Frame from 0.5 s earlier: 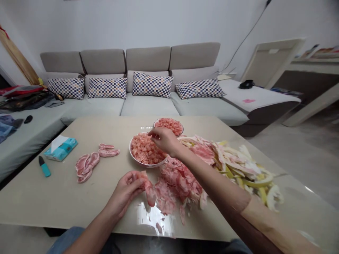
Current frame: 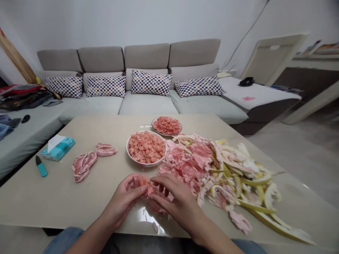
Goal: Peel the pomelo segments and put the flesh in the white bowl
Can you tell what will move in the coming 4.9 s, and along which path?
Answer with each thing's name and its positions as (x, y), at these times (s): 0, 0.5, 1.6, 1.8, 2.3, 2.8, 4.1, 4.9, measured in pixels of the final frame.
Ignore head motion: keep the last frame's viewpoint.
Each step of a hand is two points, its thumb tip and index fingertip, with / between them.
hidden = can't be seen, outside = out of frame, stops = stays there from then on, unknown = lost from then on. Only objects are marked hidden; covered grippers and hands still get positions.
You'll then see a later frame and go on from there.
pink pomelo segment with membrane: (147, 188) (151, 193) (147, 187) (145, 185) (147, 191) (150, 194) (152, 201) (151, 199)
left hand: (147, 186)/(146, 181) (152, 192)/(150, 184) (144, 182)/(144, 176) (142, 179)/(142, 174) (151, 193)/(145, 185) (154, 196)/(147, 188) stops
right hand: (152, 193)/(149, 183) (156, 193)/(150, 193) (159, 154)/(155, 154) (154, 141)/(147, 139) (147, 192)/(146, 183) (151, 194)/(149, 190) (151, 186)/(148, 189) (151, 181)/(150, 188)

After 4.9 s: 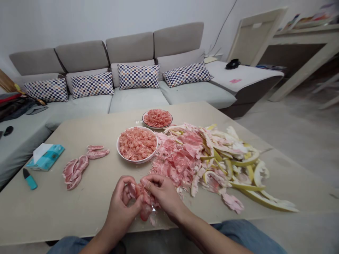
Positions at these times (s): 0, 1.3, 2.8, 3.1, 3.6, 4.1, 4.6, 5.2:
pink pomelo segment with membrane: (141, 198) (141, 198) (136, 188) (136, 190) (133, 187) (134, 188) (137, 192) (136, 195)
left hand: (143, 194)/(136, 186) (137, 186)/(136, 185) (133, 184)/(130, 182) (133, 183)/(132, 181) (127, 180)/(127, 177) (139, 189)/(135, 184) (135, 199)/(139, 200) (141, 196)/(140, 190)
right hand: (140, 179)/(141, 186) (136, 188)/(138, 189) (146, 174)/(146, 176) (147, 157)/(146, 156) (141, 140)/(133, 137) (145, 187)/(141, 188) (140, 197)/(138, 188) (143, 195)/(139, 190)

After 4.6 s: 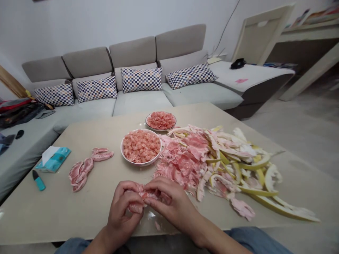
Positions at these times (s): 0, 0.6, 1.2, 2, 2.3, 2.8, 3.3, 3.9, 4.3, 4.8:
pink pomelo segment with membrane: (141, 195) (141, 198) (143, 201) (141, 195) (138, 187) (137, 183) (144, 193) (149, 196) (150, 197) (148, 195)
left hand: (139, 202)/(143, 203) (145, 199)/(144, 193) (141, 203)/(145, 202) (139, 195)/(138, 195) (137, 182)/(135, 181) (134, 181)/(134, 177) (146, 195)/(140, 187) (146, 196)/(141, 188) (147, 199)/(143, 192) (144, 196)/(143, 191)
right hand: (144, 200)/(142, 191) (147, 198)/(143, 193) (147, 199)/(151, 198) (154, 187)/(154, 186) (150, 150)/(145, 148) (140, 137)/(132, 136) (142, 191)/(140, 186) (144, 182)/(145, 185) (145, 183)/(146, 188) (144, 178)/(146, 184)

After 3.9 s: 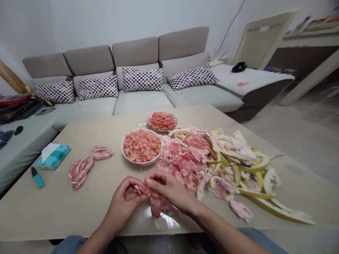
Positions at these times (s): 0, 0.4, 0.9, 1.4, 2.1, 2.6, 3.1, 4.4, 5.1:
pink pomelo segment with membrane: (150, 195) (152, 197) (150, 195) (150, 194) (143, 195) (140, 185) (140, 188) (141, 191) (136, 183)
left hand: (147, 195)/(142, 188) (148, 198)/(144, 191) (146, 195)/(144, 191) (145, 196)/(142, 190) (143, 187)/(147, 184) (141, 186)/(141, 178) (144, 186)/(142, 185) (144, 186)/(142, 189) (134, 180)/(137, 175)
right hand: (146, 181)/(146, 185) (146, 182)/(147, 187) (146, 177)/(148, 184) (146, 177)/(148, 184) (148, 189)/(142, 189) (143, 194)/(140, 182) (145, 192)/(142, 188) (152, 185)/(150, 185) (144, 136)/(137, 135)

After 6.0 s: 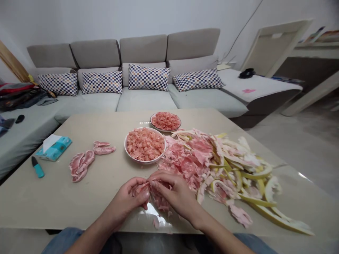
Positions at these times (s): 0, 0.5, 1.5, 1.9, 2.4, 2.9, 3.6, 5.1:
left hand: (150, 190)/(151, 185) (149, 189)/(144, 182) (152, 200)/(151, 191) (150, 195)/(146, 190) (145, 184)/(140, 183) (150, 192)/(144, 184) (142, 180)/(146, 185) (144, 184)/(144, 185)
right hand: (151, 181)/(149, 187) (151, 180)/(148, 180) (152, 191)/(148, 194) (157, 180)/(155, 185) (150, 135)/(143, 132) (151, 190)/(147, 187) (156, 184)/(154, 190) (163, 172)/(163, 177)

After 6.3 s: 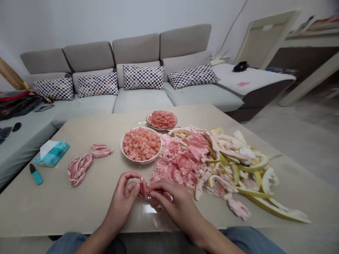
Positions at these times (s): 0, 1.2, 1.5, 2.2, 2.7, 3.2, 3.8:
pink pomelo segment with membrane: (144, 188) (144, 192) (144, 194) (141, 193) (146, 196) (140, 192) (133, 186)
left hand: (140, 183)/(140, 178) (136, 182)/(138, 189) (134, 181)/(136, 188) (131, 179)/(134, 180) (141, 185)/(144, 191) (134, 179)/(136, 184) (129, 175)/(129, 180)
right hand: (150, 192)/(147, 193) (153, 196)/(151, 202) (150, 196)/(151, 208) (148, 194)/(148, 200) (142, 193)/(144, 185) (156, 173)/(155, 179) (145, 163)/(143, 156)

